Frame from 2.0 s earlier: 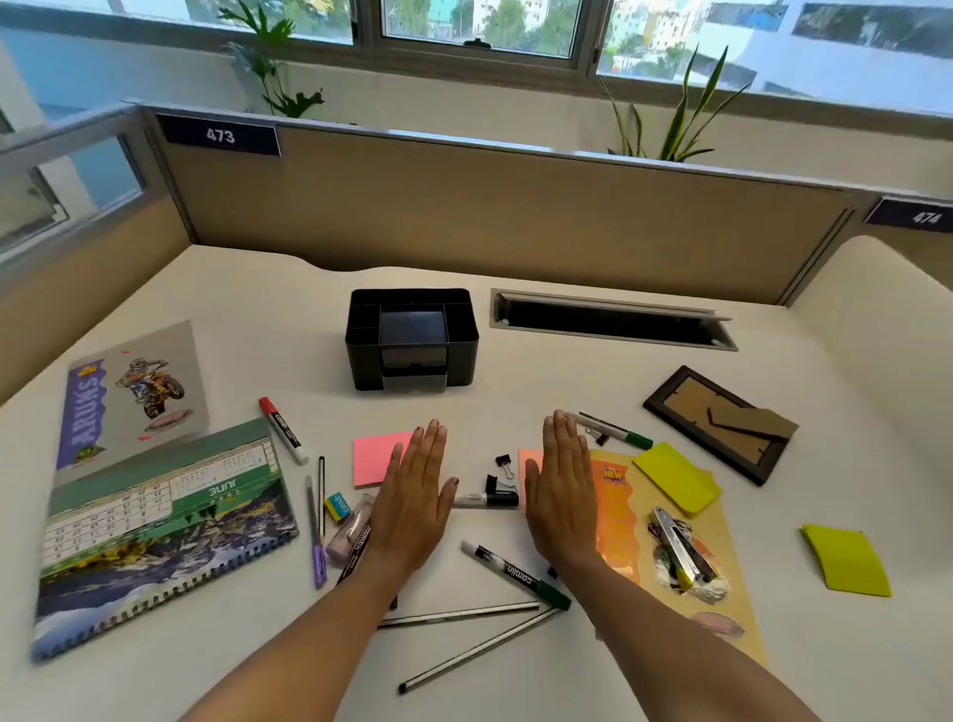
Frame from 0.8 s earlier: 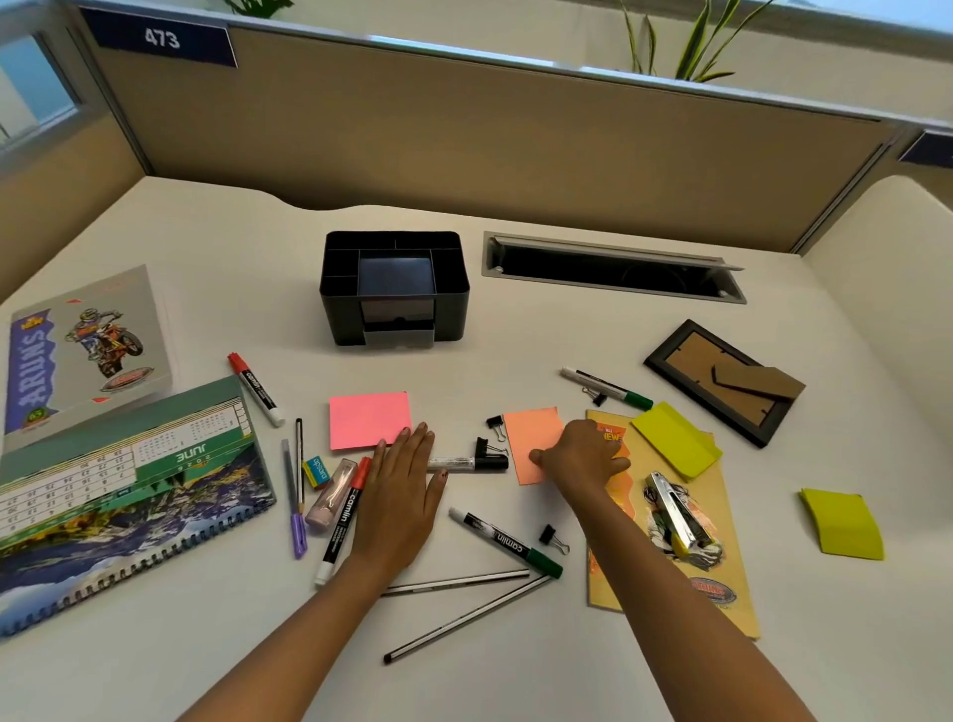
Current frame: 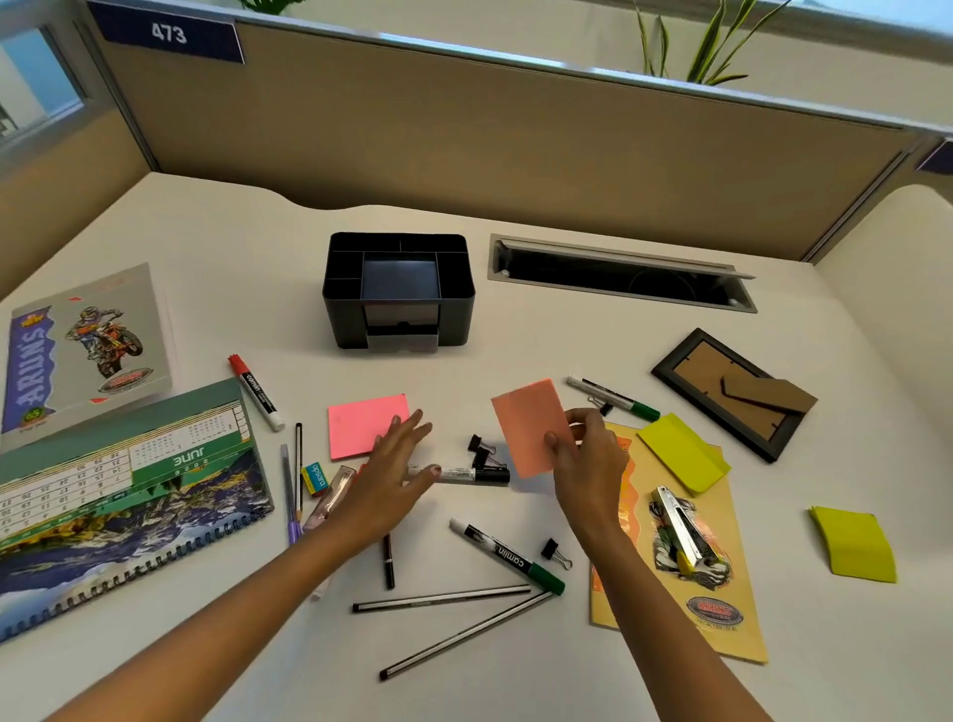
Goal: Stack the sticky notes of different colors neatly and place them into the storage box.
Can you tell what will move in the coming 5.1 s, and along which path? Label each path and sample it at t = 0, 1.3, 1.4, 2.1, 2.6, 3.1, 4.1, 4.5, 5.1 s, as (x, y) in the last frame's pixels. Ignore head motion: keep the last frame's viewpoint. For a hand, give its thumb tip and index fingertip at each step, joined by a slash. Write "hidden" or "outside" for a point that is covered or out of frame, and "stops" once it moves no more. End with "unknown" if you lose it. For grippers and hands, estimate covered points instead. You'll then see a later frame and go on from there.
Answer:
orange sticky note pad: (533, 427) (295, 428) (297, 429) (342, 413) (384, 424) (426, 435) hidden hidden hidden
pink sticky note pad: (366, 426) (369, 418) (374, 421) (385, 411) (421, 433) (423, 475) (476, 469) (487, 471) (473, 427)
yellow sticky note pad: (683, 453) (683, 453) (683, 453) (683, 453) (683, 453) (683, 453) (684, 453) (617, 436) (496, 472)
left hand: (441, 461)/(433, 417) (304, 459)/(311, 454) (308, 459)/(315, 457) (353, 426)/(379, 419) (402, 438)/(410, 425) (402, 483)/(406, 464) (453, 481)/(458, 465) (462, 484)/(467, 465) (462, 460)/(480, 462)
right hand: (554, 429)/(564, 417) (387, 438)/(395, 388) (396, 426)/(407, 395) (418, 424)/(424, 417) (437, 448)/(437, 424) (445, 473)/(441, 451) (681, 469)/(714, 454) (638, 443)/(638, 430) (512, 471)/(518, 462)

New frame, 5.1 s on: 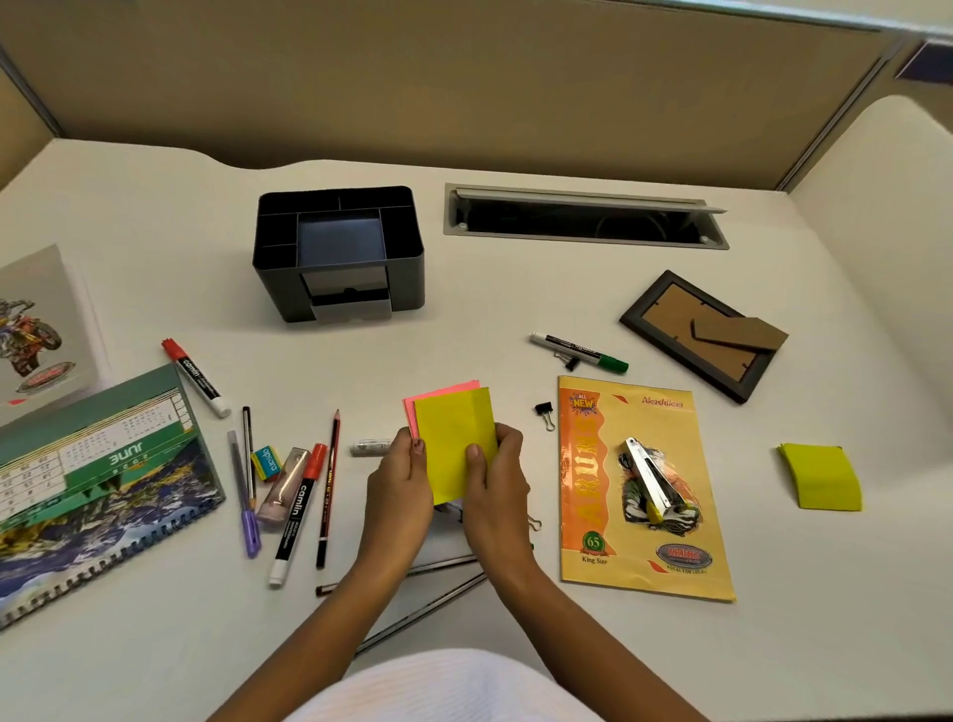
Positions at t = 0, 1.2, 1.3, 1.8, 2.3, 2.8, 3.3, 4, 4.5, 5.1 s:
orange sticky note pad: hidden hidden hidden hidden hidden hidden hidden (377, 443) (378, 442) (380, 422)
pink sticky note pad: (421, 399) hidden hidden hidden hidden hidden hidden (374, 448) (376, 449) hidden
yellow sticky note pad: (456, 442) (434, 441) (442, 442) (462, 443) (463, 455) (439, 446) (383, 422) (375, 454) (379, 458) (380, 431)
curled yellow sticky note pad: (820, 476) (820, 476) (820, 476) (798, 463) (766, 478) (566, 421) (401, 460) (381, 462) (383, 466) (386, 441)
left hand: (417, 434)/(438, 434) (405, 426)/(409, 413) (412, 426)/(417, 414) (435, 427)/(442, 417) (435, 438)/(438, 427) (411, 434)/(410, 418) (352, 440)/(361, 416) (353, 474)/(339, 447) (363, 471)/(359, 445) (364, 461)/(357, 428)
right hand: (471, 440)/(478, 429) (661, 432)/(671, 407) (715, 449)/(726, 422) (788, 488)/(799, 468) (774, 482)/(829, 485) (597, 407)/(595, 393) (422, 445)/(427, 436) (400, 457)/(396, 437) (414, 476)/(399, 427) (412, 430)/(396, 415)

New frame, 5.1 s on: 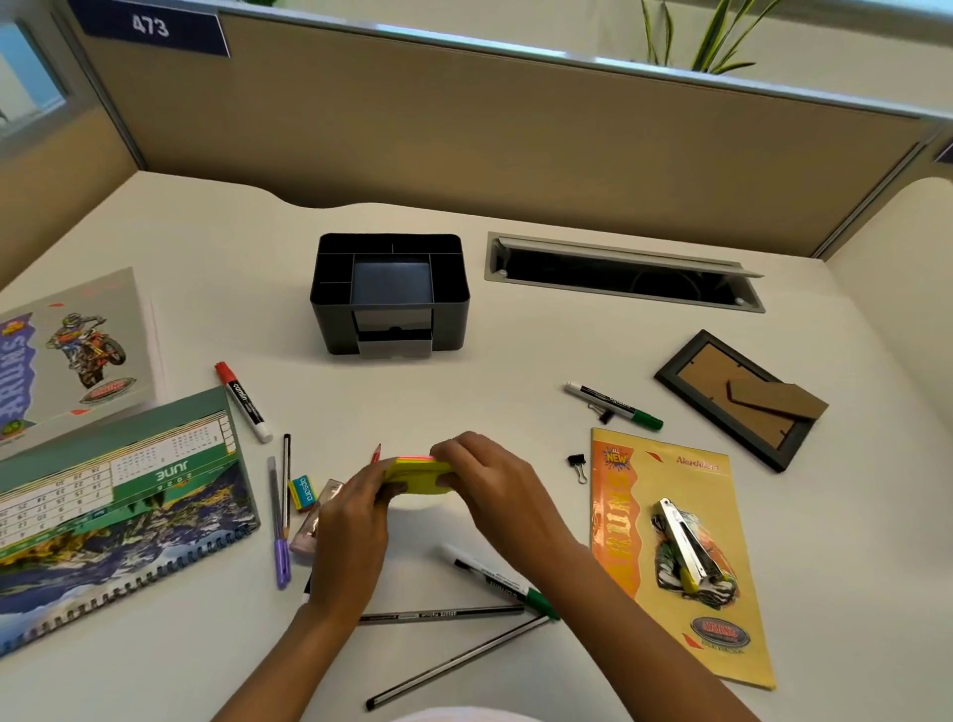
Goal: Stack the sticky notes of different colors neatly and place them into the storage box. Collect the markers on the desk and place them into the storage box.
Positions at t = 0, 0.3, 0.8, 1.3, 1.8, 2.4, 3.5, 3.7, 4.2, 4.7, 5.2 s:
orange sticky note pad: (417, 460) (432, 400) (457, 187) (413, 232) (418, 233) (425, 238) stops
yellow sticky note pad: (417, 469) (431, 410) (451, 209) (418, 241) (418, 241) (425, 247) stops
curled yellow sticky note pad: (418, 478) (431, 417) (447, 213) (418, 243) (417, 243) (425, 248) stops
black-capped marker: (439, 473) (439, 473) (439, 473) (439, 473) (439, 473) (439, 473) (448, 487) (444, 492) (357, 531) (385, 526) (416, 527)
green-capped marker: (500, 582) (500, 582) (500, 582) (500, 582) (500, 582) (500, 582) (500, 582) (500, 582) (500, 582) (497, 554) (435, 550)
left hand: (398, 497)/(395, 464) (402, 430)/(397, 385) (424, 399)/(420, 356) (421, 395)/(417, 355) (420, 394)/(416, 356) (421, 395)/(416, 358) (430, 492)/(425, 433) (442, 490)/(453, 459) (367, 505)/(392, 513) (396, 525)/(415, 523) (429, 528)/(450, 531)
right hand: (450, 471)/(437, 456) (470, 405)/(454, 397) (479, 210)/(473, 203) (437, 247)/(432, 234) (444, 239)/(433, 223) (446, 260)/(445, 247) (499, 490)/(488, 473) (473, 493)/(470, 469) (517, 572)/(514, 538) (552, 577)/(532, 548) (450, 506)/(447, 469)

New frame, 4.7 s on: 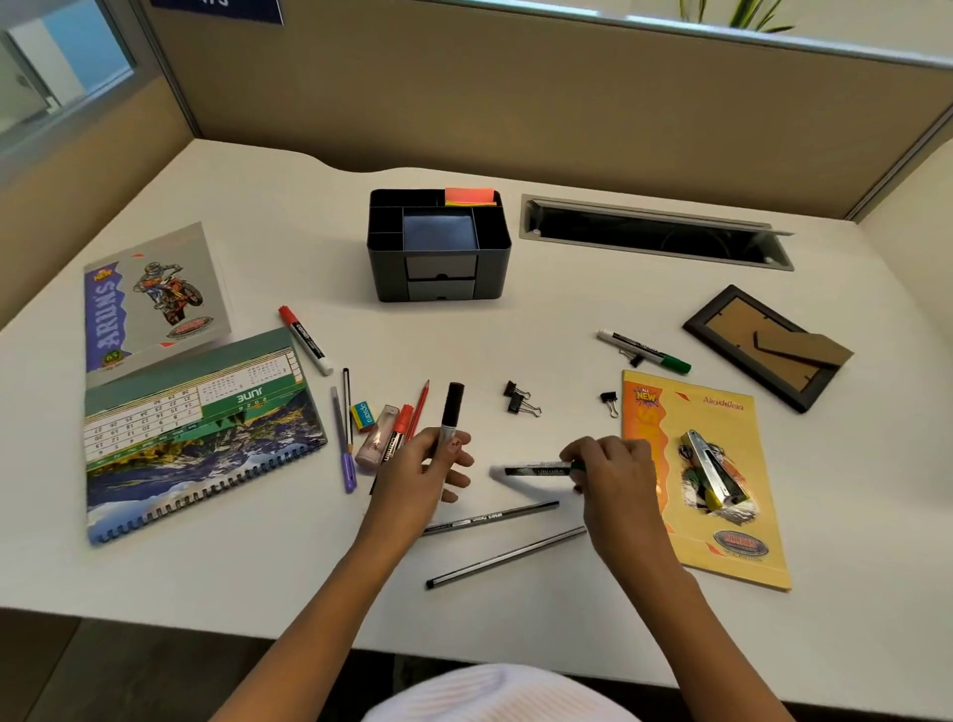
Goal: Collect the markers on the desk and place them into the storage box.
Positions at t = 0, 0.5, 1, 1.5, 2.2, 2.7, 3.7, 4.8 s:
black-capped marker: (447, 429) (480, 419) (334, 445) (288, 458) (283, 432) (280, 416) hidden hidden
green-capped marker: (539, 469) (494, 443) (351, 442) (305, 451) (349, 415) (308, 444) (333, 379) (464, 367)
red-capped marker: (393, 444) (393, 444) (393, 444) (388, 463) (340, 441) (288, 452) (308, 402) (449, 407)
red-capped marker: (305, 339) (305, 339) (305, 339) (305, 339) (305, 339) (305, 339) (334, 402) (459, 402)
left hand: (455, 433)/(469, 435) (488, 428)/(505, 433) (345, 424)/(370, 427) (298, 435)/(322, 436) (341, 407)/(387, 420) (308, 423)/(322, 423) (314, 369)/(361, 389) (481, 383)/(480, 385)
right hand: (588, 491)/(572, 464) (506, 410)/(503, 379) (425, 430)/(413, 422) (382, 477)/(349, 461) (340, 464)/(335, 471) (321, 356)/(335, 342) (342, 428)/(366, 434) (674, 359)/(666, 347)

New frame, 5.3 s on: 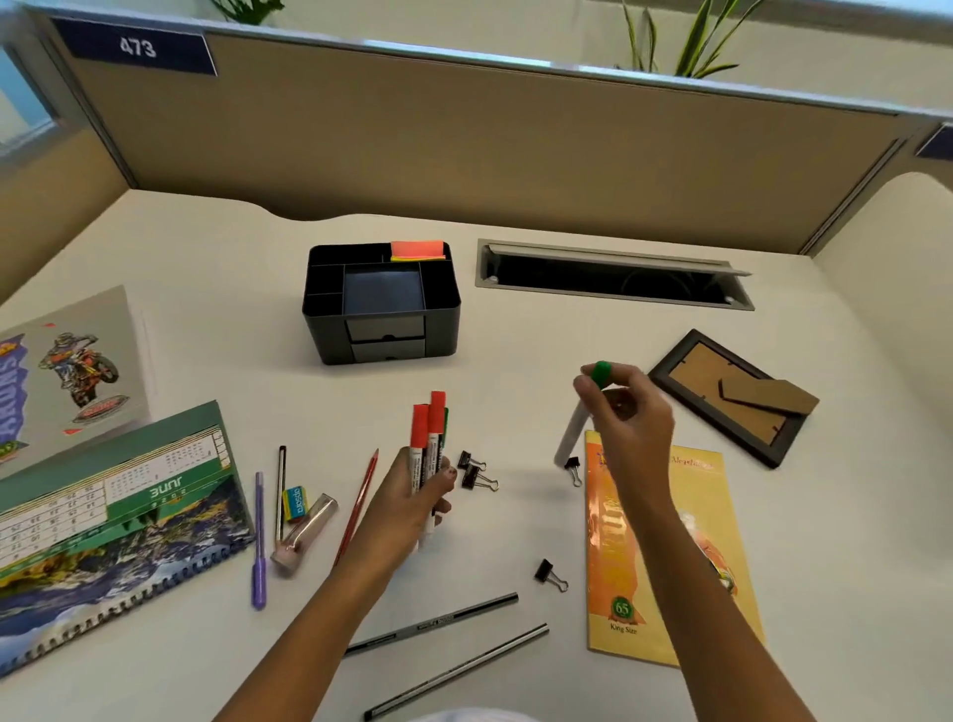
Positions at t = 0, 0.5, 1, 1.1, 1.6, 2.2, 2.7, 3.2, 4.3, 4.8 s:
black-capped marker: hidden (474, 438) (453, 474) (459, 473) (460, 468) (429, 403) (400, 343) (371, 245) (316, 232) (326, 242)
green-capped marker: (445, 424) (456, 446) (468, 468) (471, 465) (474, 460) (443, 398) (415, 340) (385, 239) (327, 229) (329, 245)
red-capped marker: (417, 462) (463, 468) (449, 501) (456, 500) (461, 495) (422, 478) (388, 382) (363, 246) (312, 249) (311, 256)
red-capped marker: (433, 444) (485, 457) (470, 507) (475, 507) (480, 499) (432, 485) (407, 390) (384, 260) (325, 248) (321, 260)
green-capped marker: (582, 412) (508, 461) (472, 485) (475, 484) (481, 476) (451, 411) (424, 352) (395, 245) (333, 237) (332, 253)
left hand: (452, 464)/(451, 457) (485, 491)/(491, 461) (470, 510)/(477, 493) (476, 501)/(481, 496) (473, 495)/(481, 486) (464, 465)/(462, 455) (428, 409)/(407, 371) (353, 380)/(312, 366) (341, 381)/(308, 374) (346, 388)/(309, 374)
right hand: (580, 380)/(585, 375) (440, 466)/(484, 431) (421, 489)/(444, 461) (420, 485)/(438, 471) (424, 481)/(441, 479) (391, 427)/(411, 428) (345, 351)/(368, 343) (368, 192)/(381, 197) (286, 243)/(304, 238) (287, 248)/(301, 247)

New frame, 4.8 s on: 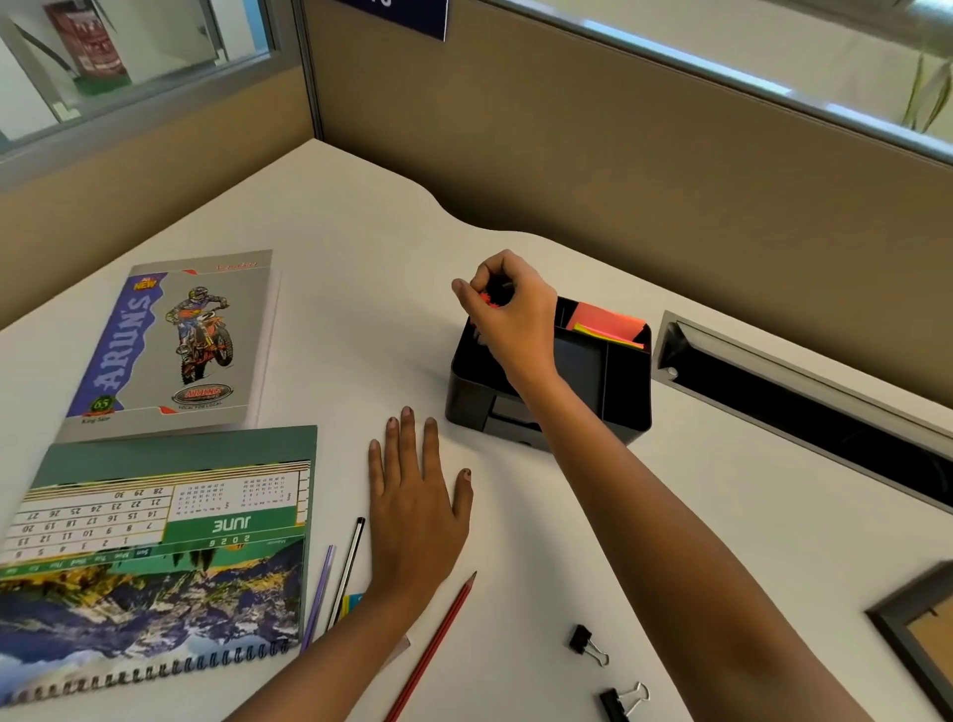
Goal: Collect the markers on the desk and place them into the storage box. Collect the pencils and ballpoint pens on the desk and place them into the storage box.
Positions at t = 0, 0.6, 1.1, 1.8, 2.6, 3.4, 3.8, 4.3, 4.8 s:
black-capped marker: (508, 289) (522, 315) stops
green-capped marker: (512, 296) (510, 329) stops
red-capped marker: (485, 302) (476, 321) stops
red-capped marker: (495, 309) (486, 329) stops
green-capped marker: (511, 306) (502, 336) stops
red pencil: (430, 649) (430, 649) (430, 649) (436, 654) (502, 706) outside outside outside outside
left hand: (463, 467)/(424, 425) (453, 461)/(427, 418) (315, 700)/(311, 641) outside/(277, 664) outside outside outside outside outside
right hand: (461, 283)/(478, 287) (561, 487)/(577, 502) (437, 709)/(427, 675) (383, 702)/(381, 671) outside outside outside outside outside

